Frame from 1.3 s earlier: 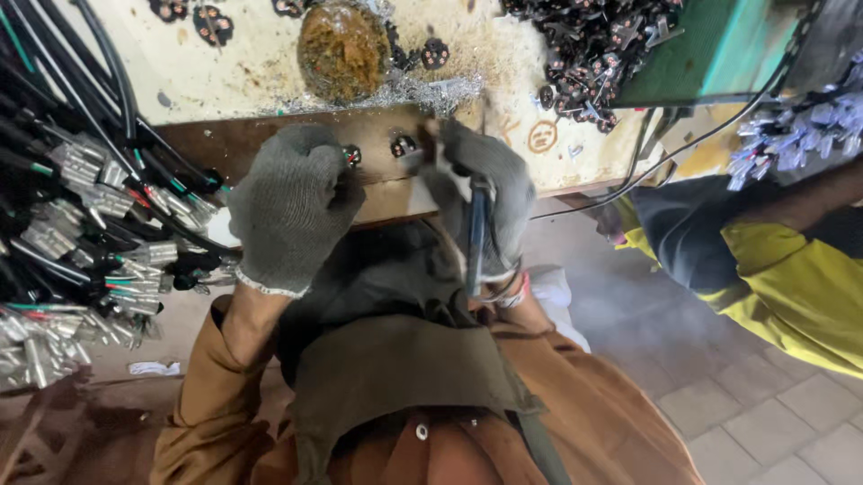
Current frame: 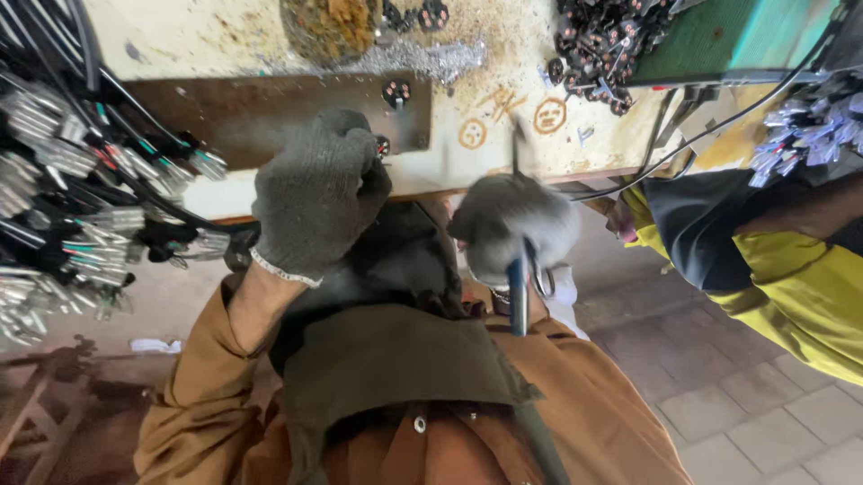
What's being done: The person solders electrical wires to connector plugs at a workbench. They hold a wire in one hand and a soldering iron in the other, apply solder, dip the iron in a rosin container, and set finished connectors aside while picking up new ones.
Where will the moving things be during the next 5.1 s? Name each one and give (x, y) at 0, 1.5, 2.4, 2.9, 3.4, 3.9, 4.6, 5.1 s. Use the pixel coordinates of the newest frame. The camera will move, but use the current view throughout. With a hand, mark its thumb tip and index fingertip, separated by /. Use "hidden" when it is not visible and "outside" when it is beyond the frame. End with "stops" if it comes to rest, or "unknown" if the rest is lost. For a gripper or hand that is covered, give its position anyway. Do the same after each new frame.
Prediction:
blue-handled soldering iron: (518, 242) (499, 151) (481, 218) (517, 243) (463, 210) (468, 230) (474, 220) (480, 198)
black cable with colored wire ends: hidden hidden (309, 234) (361, 189) (383, 192) (368, 187) (386, 209) (388, 195)
left hand: (369, 165)/(366, 160) (387, 114)/(410, 43) (301, 186)/(304, 173) (353, 213)/(349, 202) (368, 211)/(366, 188) (358, 196)/(369, 190) (368, 219)/(377, 210) (378, 206)/(383, 202)
right hand: (463, 192)/(481, 164) (463, 122)/(487, 114) (534, 222)/(510, 167) (454, 178)/(447, 176) (385, 201)/(397, 176) (387, 205)/(412, 191) (398, 198)/(436, 180) (409, 194)/(418, 183)

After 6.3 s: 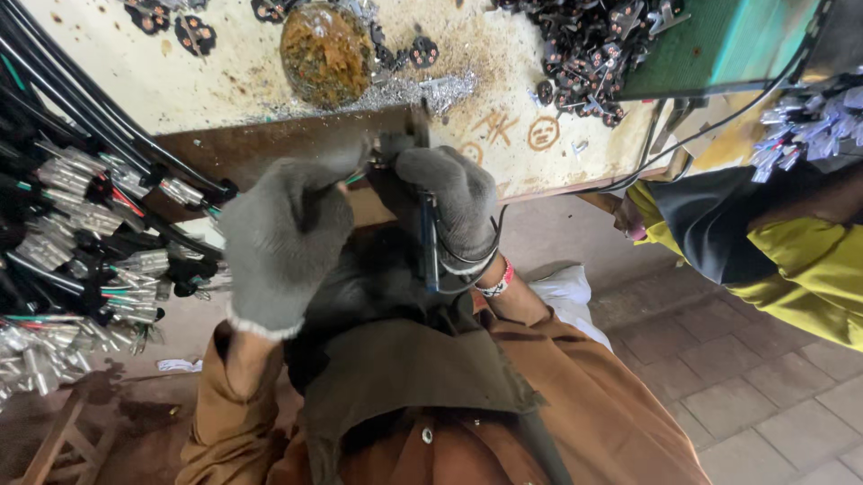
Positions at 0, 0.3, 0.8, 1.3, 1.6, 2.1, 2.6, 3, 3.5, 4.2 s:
blue-handled soldering iron: (427, 202) (467, 224) (453, 229) (444, 235) (446, 229) (451, 230) (450, 229) (444, 232) (539, 189) (473, 196)
round black connector plug: (379, 151) (371, 157) (374, 159) (373, 158) (373, 154) (373, 158) (377, 159) (374, 159) (377, 166) (385, 173)
black cable with colored wire ends: (355, 175) (362, 164) (365, 168) (366, 167) (367, 160) (368, 165) (373, 167) (371, 168) (373, 170) (380, 182)
left hand: (343, 178)/(333, 167) (357, 182)/(354, 182) (362, 181)/(352, 179) (372, 178)/(362, 178) (374, 176)/(361, 180) (374, 185)/(363, 178) (376, 183)/(366, 177) (379, 190)/(371, 172) (374, 177)/(366, 180) (383, 207)/(379, 184)
right hand: (379, 180)/(415, 161) (424, 221)/(440, 186) (421, 210)/(428, 196) (411, 224)/(417, 204) (410, 213)/(420, 196) (415, 212)/(419, 198) (412, 206)/(418, 192) (404, 216)/(417, 196) (509, 159)/(474, 180) (432, 175)/(444, 156)

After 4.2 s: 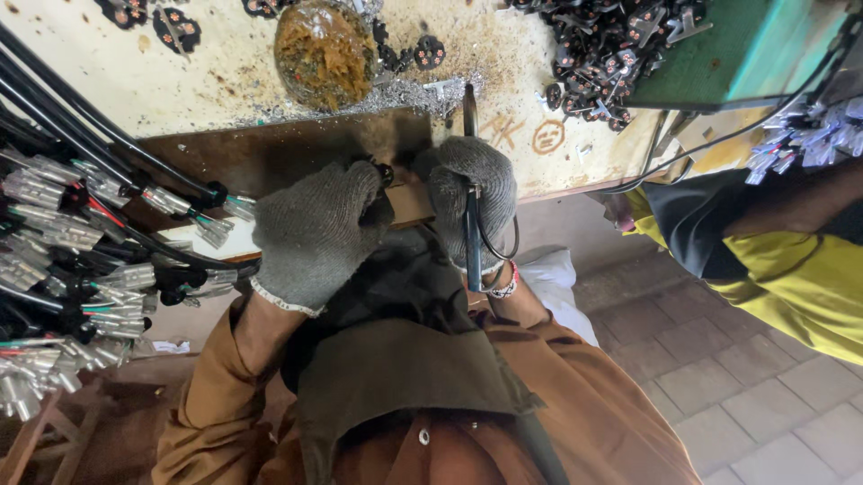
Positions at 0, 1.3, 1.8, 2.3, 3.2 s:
blue-handled soldering iron: (472, 195) (464, 226) (465, 214) (455, 219) (494, 216)
round black connector plug: (383, 174) (376, 169) (357, 180) (357, 174) (217, 87)
black cable with colored wire ends: (376, 181) (371, 197) (367, 203) (369, 195) (239, 114)
left hand: (380, 206)/(375, 183) (376, 214)/(367, 183) (368, 223)/(369, 206) (363, 208)/(360, 198) (275, 135)/(270, 144)
right hand: (430, 172)/(443, 153) (392, 210)/(402, 193) (386, 223)/(398, 198) (386, 206)/(388, 192) (427, 168)/(435, 169)

